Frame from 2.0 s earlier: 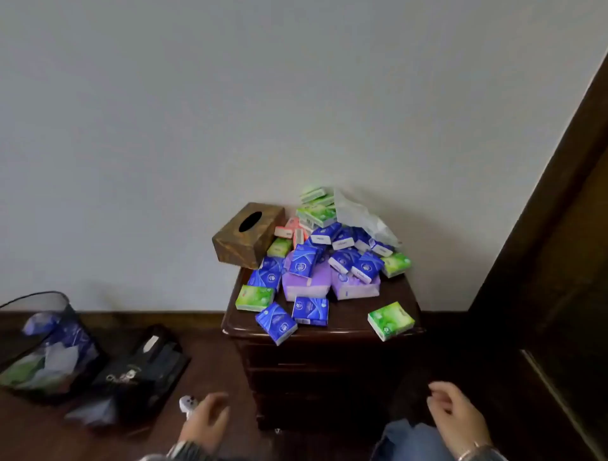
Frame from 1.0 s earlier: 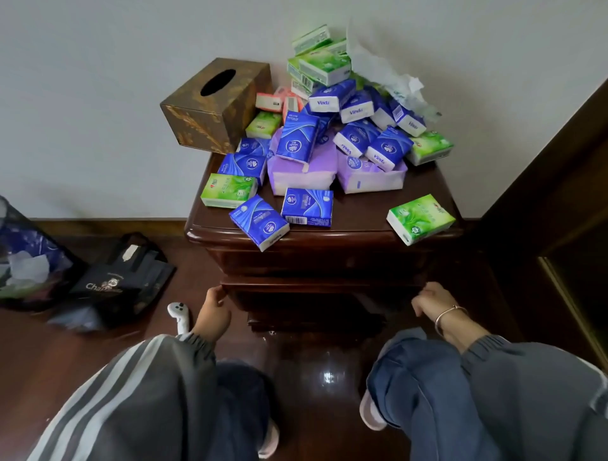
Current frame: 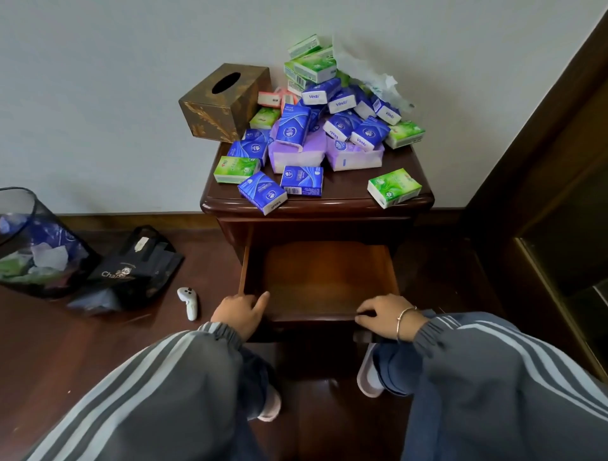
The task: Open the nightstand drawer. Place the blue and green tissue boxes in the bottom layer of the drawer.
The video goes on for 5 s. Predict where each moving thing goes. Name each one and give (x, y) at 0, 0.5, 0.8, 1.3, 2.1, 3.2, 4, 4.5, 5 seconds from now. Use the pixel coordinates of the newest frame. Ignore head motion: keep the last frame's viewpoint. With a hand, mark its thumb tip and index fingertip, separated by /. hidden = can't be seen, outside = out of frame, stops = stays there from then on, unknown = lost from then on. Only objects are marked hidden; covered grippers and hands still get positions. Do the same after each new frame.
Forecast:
wooden nightstand drawer: (319, 282) (320, 302) (323, 303) (317, 301) stops
blue tissue pack: (262, 192) (262, 192) (262, 192) (262, 192) (259, 210) (214, 296) (238, 297) (235, 298) (231, 294)
blue tissue pack: (302, 181) (302, 181) (302, 181) (302, 181) (302, 187) (230, 296) (252, 299) (249, 299) (244, 295)
green tissue pack: (237, 169) (237, 169) (237, 169) (237, 169) (237, 169) (227, 170) (257, 185) stops
green tissue pack: (394, 187) (394, 187) (394, 187) (394, 187) (394, 187) (394, 187) (391, 186) (368, 186) (253, 168)
left hand: (266, 291)/(252, 315) (269, 318)/(247, 352) (264, 308)/(249, 338) (257, 183)/(230, 181) (254, 198)/(251, 192) (215, 282)/(230, 289) (238, 283)/(247, 285) (234, 284)/(242, 285) (228, 280)/(237, 280)
right hand: (354, 314)/(356, 310) (356, 336)/(366, 353) (357, 341)/(359, 352) (314, 189)/(318, 170) (309, 207)/(314, 166) (232, 192)/(231, 160) (378, 203)/(408, 179) (360, 203)/(382, 178) (273, 177)/(247, 157)

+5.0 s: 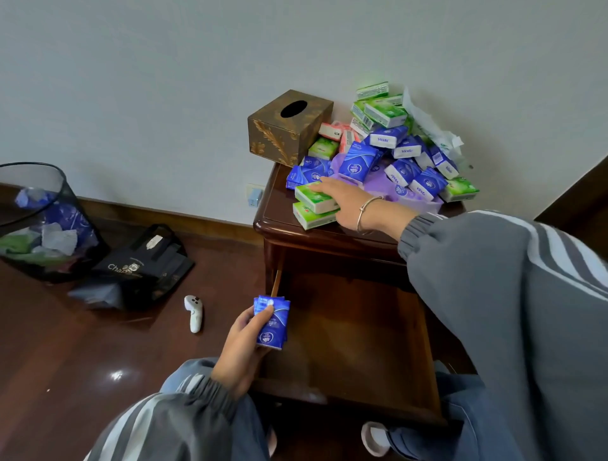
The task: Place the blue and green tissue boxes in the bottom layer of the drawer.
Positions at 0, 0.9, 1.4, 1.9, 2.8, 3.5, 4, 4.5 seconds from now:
blue tissue pack: (272, 322) (271, 318) (266, 325) (308, 348) (292, 368) (288, 374) (290, 380) (279, 362)
green tissue pack: (313, 218) (309, 221) (326, 244) (365, 341) (360, 342) (358, 345) (356, 345) (298, 339)
green tissue pack: (316, 198) (317, 207) (346, 242) (381, 341) (376, 339) (374, 342) (372, 342) (309, 335)
left hand: (273, 307)/(276, 307) (272, 304)/(274, 302) (269, 309)/(270, 310) (313, 334)/(300, 322) (308, 357)/(296, 347) (302, 351)/(292, 341) (306, 354)/(295, 345) (258, 317)/(268, 329)
right hand: (335, 211)/(311, 185) (328, 229)/(308, 196) (337, 263)/(337, 225) (370, 365)/(376, 331) (368, 361)/(372, 328) (365, 365)/(371, 331) (364, 365)/(369, 330) (319, 343)/(299, 319)

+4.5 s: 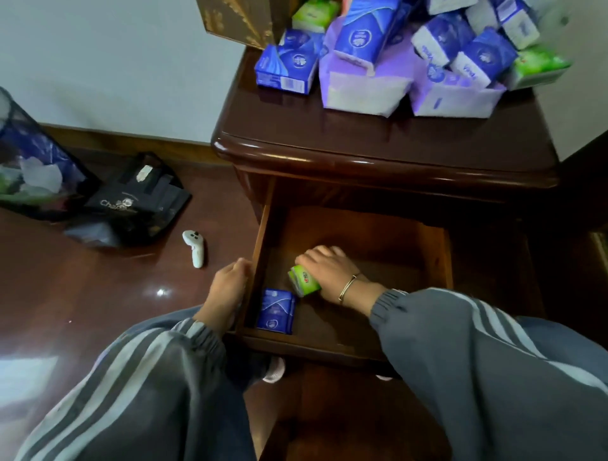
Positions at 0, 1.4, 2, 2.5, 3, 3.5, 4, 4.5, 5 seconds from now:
green tissue pack: (306, 279) (278, 263) (276, 266) stops
pair of blue tissue packs: (287, 68) (287, 68) (287, 68) (287, 68) (287, 68) (287, 68) (287, 68) (287, 68) (301, 58)
left hand: (244, 261)/(256, 274) (242, 258)/(256, 272) (243, 256)/(253, 275) (243, 257)/(253, 274) (244, 257)/(255, 275) (246, 255)/(256, 274) (233, 248)/(244, 256) (255, 120)/(240, 104) (307, 64)/(301, 42)
right hand: (319, 286)/(296, 260) (280, 263)/(281, 258) (296, 280)/(288, 290) (312, 249)/(300, 269) (305, 235)/(304, 248) (280, 242)/(283, 255) (308, 253)/(304, 253) (480, 156)/(493, 126) (470, 159)/(473, 135)

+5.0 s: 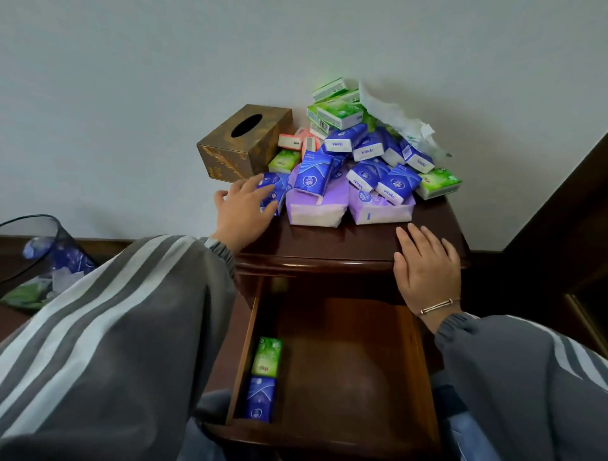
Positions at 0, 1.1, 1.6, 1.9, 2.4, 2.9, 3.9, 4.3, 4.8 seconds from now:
pair of blue tissue packs: (272, 193) (310, 166) (314, 155) (245, 202) (249, 205) (253, 205) (254, 204) (254, 204) (233, 204)
pair of green tissue packs: (337, 115) (337, 115) (337, 115) (337, 115) (337, 115) (316, 110) (312, 108) (297, 98) (352, 214)
left hand: (275, 198)/(271, 183) (327, 176)/(291, 165) (329, 171)/(295, 152) (262, 212)/(229, 195) (265, 211)/(232, 201) (266, 212)/(234, 198) (269, 209)/(231, 190) (270, 209)/(231, 190) (254, 208)/(218, 188)
right hand: (399, 253)/(402, 233) (401, 252)/(403, 230) (400, 253)/(402, 232) (401, 252)/(402, 232) (369, 201)/(368, 190) (316, 115)/(333, 85) (305, 124)/(321, 101) (289, 108)/(301, 81) (332, 204)/(357, 174)

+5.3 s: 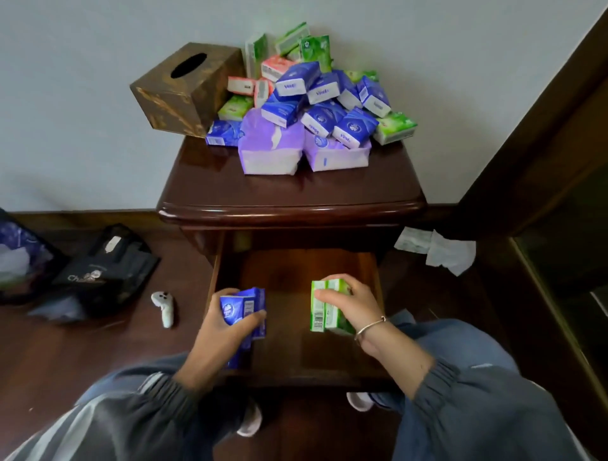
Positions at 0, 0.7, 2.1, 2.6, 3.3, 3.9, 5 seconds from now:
pair of blue tissue packs: (243, 311) (208, 305) (188, 294) (198, 296) (247, 313) (288, 353) (255, 344)
pair of green tissue packs: (331, 306) (312, 315) (260, 311) stops
left hand: (261, 315)/(243, 296) (226, 300)/(205, 297) (206, 287)/(182, 282) (217, 291)/(191, 284) (253, 335)/(229, 281) (225, 333)/(212, 325) (221, 333)/(210, 328)
right hand: (315, 293)/(320, 283) (297, 304)/(307, 297) (251, 317)/(274, 290) (251, 316)/(271, 296) (245, 310)/(241, 293) (283, 347)/(288, 329) (274, 298)/(278, 318)

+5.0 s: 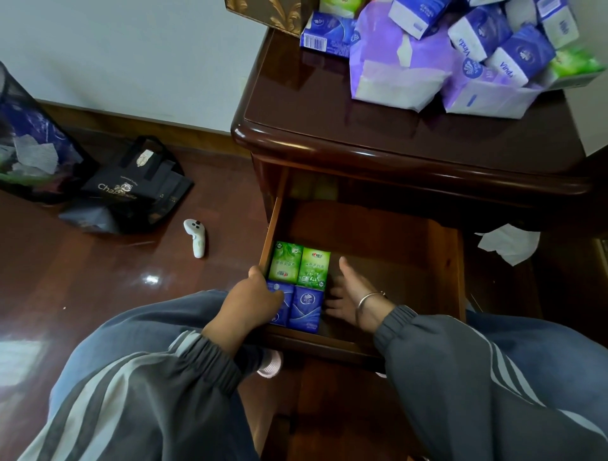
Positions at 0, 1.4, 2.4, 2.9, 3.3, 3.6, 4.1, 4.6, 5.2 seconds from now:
pair of blue tissue packs: hidden outside outside outside (353, 49) (343, 48) (343, 45) (344, 46) (341, 41)
green tissue pack: (573, 65) (573, 65) (573, 65) (573, 65) (573, 65) (573, 65) (567, 66) outside outside
left hand: (277, 286)/(265, 278) (380, 84)/(387, 81) outside outside (356, 94)/(309, 43) (354, 91)/(305, 41) (353, 87)/(303, 38) stops
right hand: (336, 259)/(331, 278) (569, 129)/(562, 159) (569, 146)/(574, 144) (575, 146)/(571, 147) (577, 144)/(574, 147) (601, 108)/outside (556, 68)/(571, 65) outside outside

